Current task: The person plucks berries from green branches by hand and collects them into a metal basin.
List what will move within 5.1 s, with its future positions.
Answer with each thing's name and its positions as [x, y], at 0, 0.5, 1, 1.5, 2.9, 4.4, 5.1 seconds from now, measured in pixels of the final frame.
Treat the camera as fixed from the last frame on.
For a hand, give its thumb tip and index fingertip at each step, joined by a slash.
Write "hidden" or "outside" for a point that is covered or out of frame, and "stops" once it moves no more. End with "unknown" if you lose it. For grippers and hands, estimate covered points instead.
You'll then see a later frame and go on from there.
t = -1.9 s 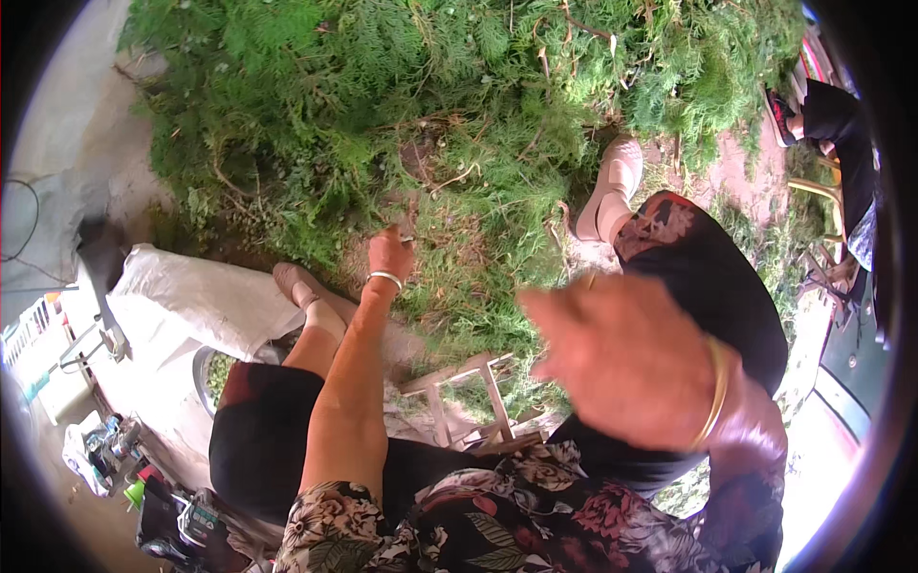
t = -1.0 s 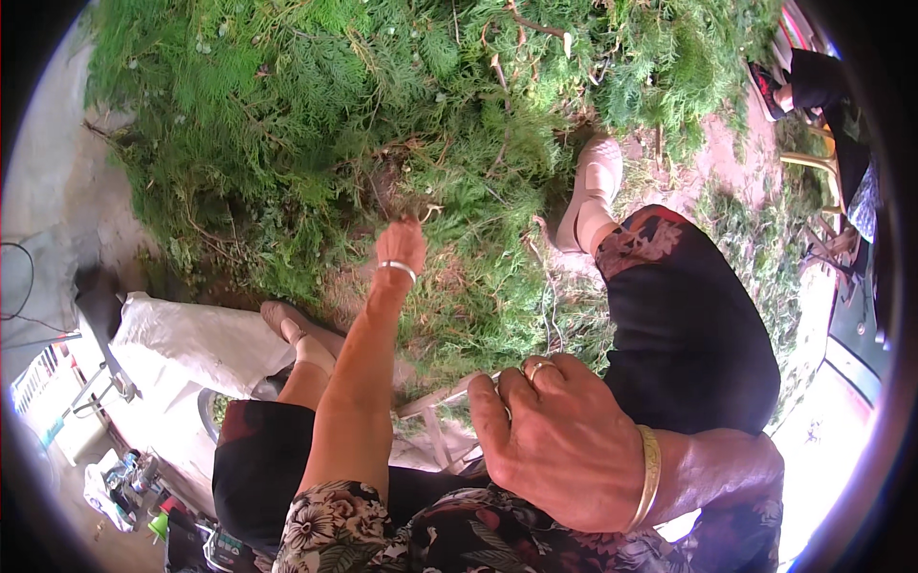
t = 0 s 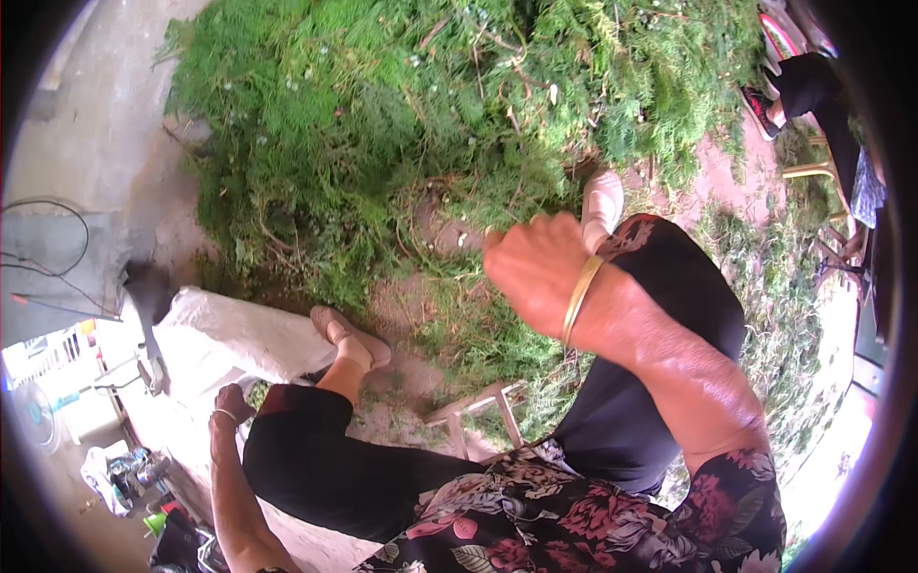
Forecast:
short leafy cypress branch: hidden [462, 140] [489, 186] [358, 205] [423, 289] hidden hidden
bunch of loose cypress clippings: [480, 327] [480, 327] [480, 327] [480, 327] [480, 327] [555, 326] [564, 323]
left hand: [254, 411]/[240, 392] [470, 200]/[488, 175] [471, 241]/[473, 239] [360, 250]/[352, 234] [408, 314]/[408, 311] [523, 343]/[528, 324] [554, 363]/[557, 343]
right hand: [532, 276]/[524, 260] [526, 309]/[522, 284] [524, 324]/[526, 302] [493, 226]/[501, 212] [730, 214]/[700, 163] [573, 322]/[605, 307] [564, 309]/[591, 288]

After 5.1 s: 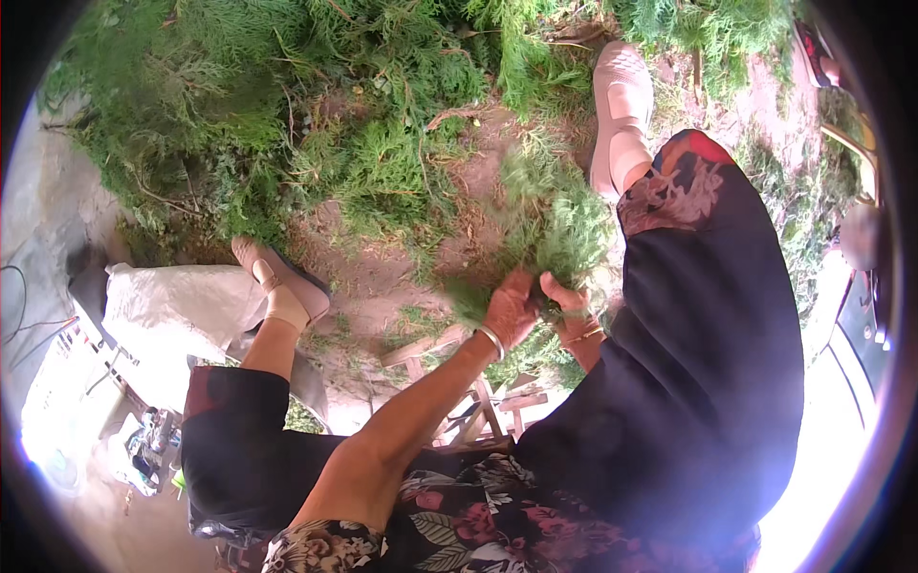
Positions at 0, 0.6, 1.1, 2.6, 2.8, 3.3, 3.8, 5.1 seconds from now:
small cypress sprig with berries: hidden hidden hidden hidden hidden hidden [429, 195] [246, 419]
left hand: [532, 301]/[537, 276] [479, 327]/[473, 319] [434, 251]/[425, 244] [539, 302]/[536, 299] [411, 193]/[393, 183] [329, 138]/[265, 143] [461, 245]/[453, 229] [272, 480]/[252, 435]
right hand: [549, 235]/[586, 204] [545, 300]/[576, 269] [557, 305]/[584, 277] [563, 306]/[579, 286] [563, 304]/[579, 286] unknown

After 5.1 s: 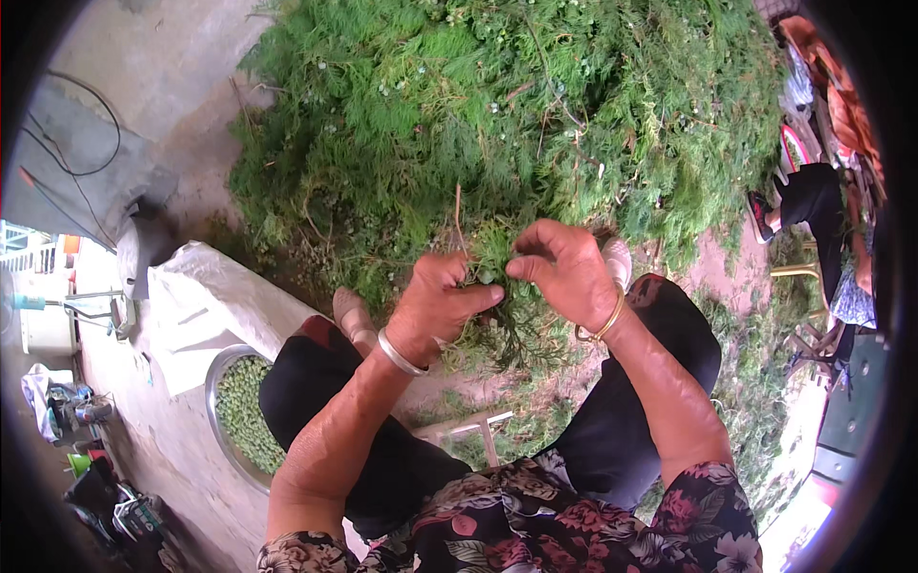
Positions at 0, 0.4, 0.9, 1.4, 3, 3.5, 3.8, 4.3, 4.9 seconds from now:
small cypress sprig with berries: [488, 279] [471, 284] [485, 280] [458, 285] [429, 265] [434, 283] [803, 311] hidden hidden
left hand: [506, 289]/[507, 271] [486, 273]/[485, 270] [498, 292]/[487, 273] [471, 264]/[472, 251] [376, 209]/[430, 220] [405, 242]/[436, 262] [433, 263]/[441, 269] [462, 273]/[464, 278] [546, 172]/[546, 191]
right hand: [512, 266]/[520, 250] [569, 206]/[557, 194] [493, 299]/[509, 279] [549, 220]/[534, 224] [425, 273]/[419, 246] [468, 283]/[460, 272] [786, 343]/[800, 326] [713, 306]/[732, 285] [556, 276]/[567, 258]

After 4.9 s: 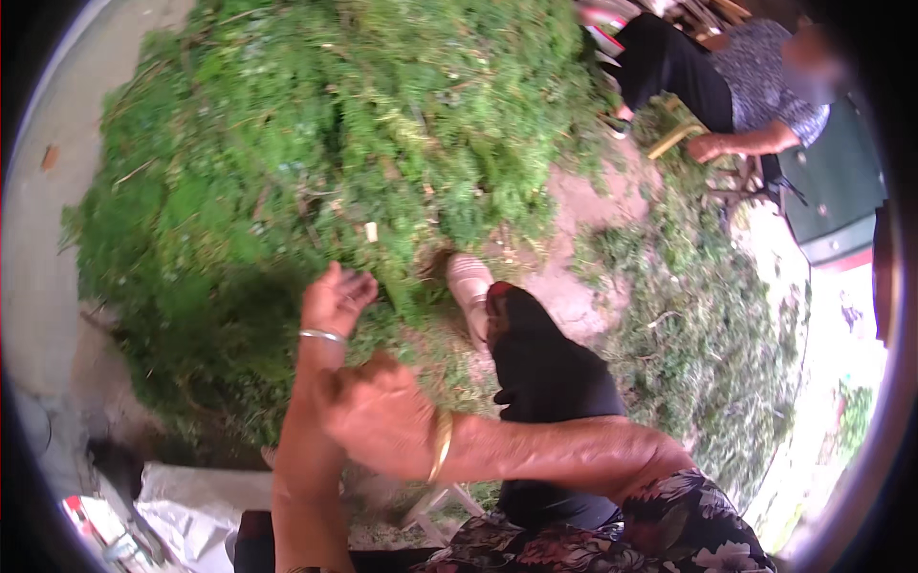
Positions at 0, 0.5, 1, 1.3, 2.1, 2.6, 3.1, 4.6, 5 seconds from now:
forked woody cypress branch: hidden [339, 222] [315, 275] [342, 381] [256, 427] [345, 456] [259, 459] [374, 464] [331, 466]
left hand: [333, 259]/[351, 270] [316, 233]/[317, 237] [320, 414]/[341, 420] [379, 449]/[383, 457] [328, 503]/[328, 513] [373, 490]/[370, 503] [365, 522]/[378, 514] [418, 542]/[428, 525] [428, 539]/[423, 533]
right hand: [351, 413]/[347, 394] [348, 387]/[350, 372] [350, 376]/[340, 351] [384, 408]/[376, 390] [452, 545]/[452, 520] [447, 524]/[449, 506] [436, 531]/[440, 513] [383, 473]/[404, 476] [377, 477]/[362, 453]

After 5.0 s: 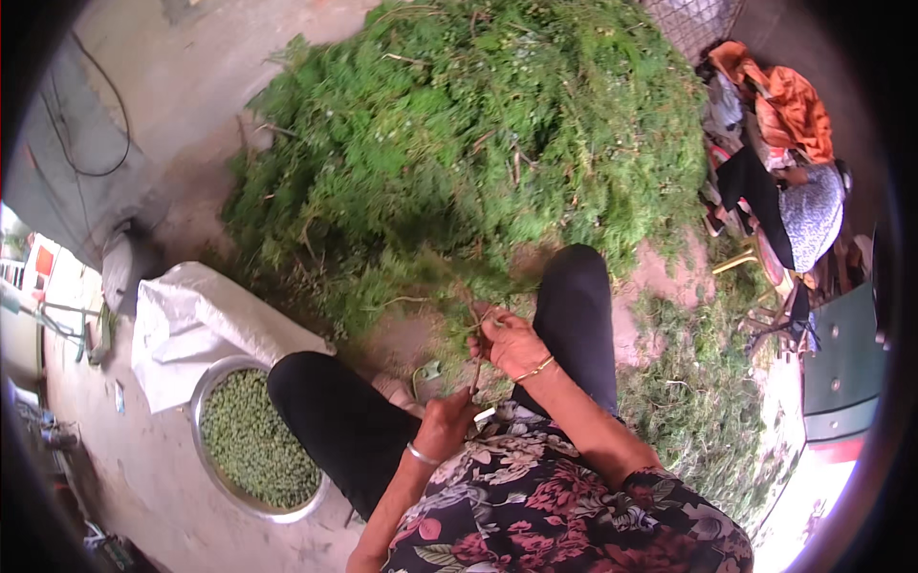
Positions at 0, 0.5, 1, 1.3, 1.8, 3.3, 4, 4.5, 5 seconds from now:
forked woody cypress branch: [452, 301] [480, 303] [480, 309] [435, 342] [385, 319] hidden hidden hidden [334, 272]
bright green cypress frond with berry clusters: hidden hidden hidden [476, 324] [494, 282] [456, 257] [431, 329] [424, 336] [424, 351]
left hand: [475, 411]/[471, 406] [455, 402]/[453, 402] [450, 411]/[449, 406] [421, 380]/[425, 389] [429, 372]/[403, 363] [454, 382]/[458, 371] [458, 395]/[453, 365] [454, 388]/[447, 376] [386, 377]/[384, 370]
right hand: [485, 323]/[477, 307] [497, 339]/[499, 313] [497, 339]/[502, 331] [511, 324]/[520, 327] [619, 288]/[617, 295] [516, 356]/[514, 360] [517, 376]/[509, 369] [505, 379]/[507, 378] [501, 386]/[514, 394]

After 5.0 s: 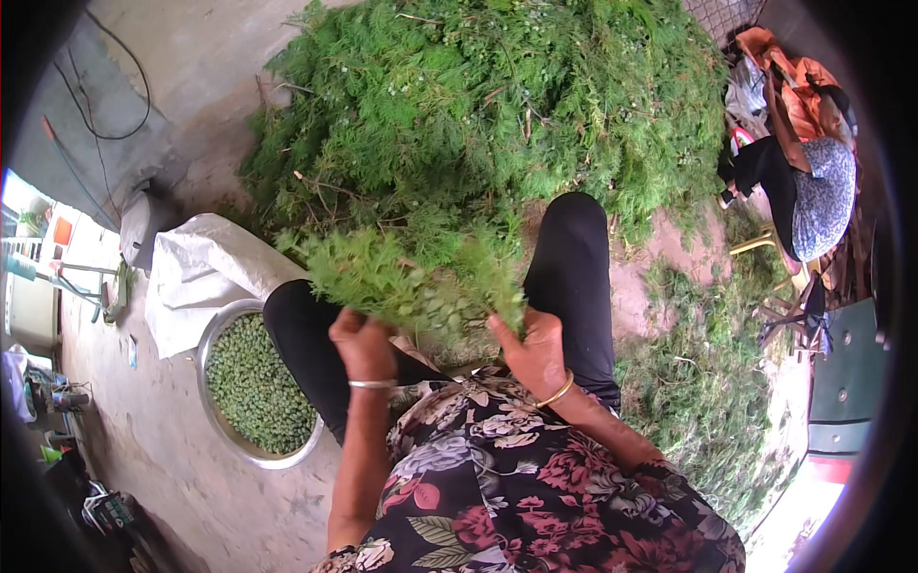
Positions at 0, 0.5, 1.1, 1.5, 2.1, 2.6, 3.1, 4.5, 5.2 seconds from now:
bright green cypress frond with berry clusters: [416, 284] [436, 276] [430, 289] [432, 280] [456, 246] [442, 284] [441, 285] [442, 279] [417, 272]
left hand: [380, 312]/[377, 304] [480, 350]/[466, 320] [469, 347]/[463, 339] [450, 359]/[457, 350] [468, 340]/[469, 339] [489, 331]/[482, 325] [490, 328]/[482, 317] [477, 316]/[445, 293] [428, 297]/[427, 295]
right hand: [490, 323]/[504, 334] [509, 332]/[501, 294] [499, 345]/[489, 307] [500, 328]/[489, 297] [544, 308]/[539, 274] [518, 332]/[511, 307] [521, 339]/[510, 307] [503, 336]/[508, 333] [485, 335]/[493, 333]

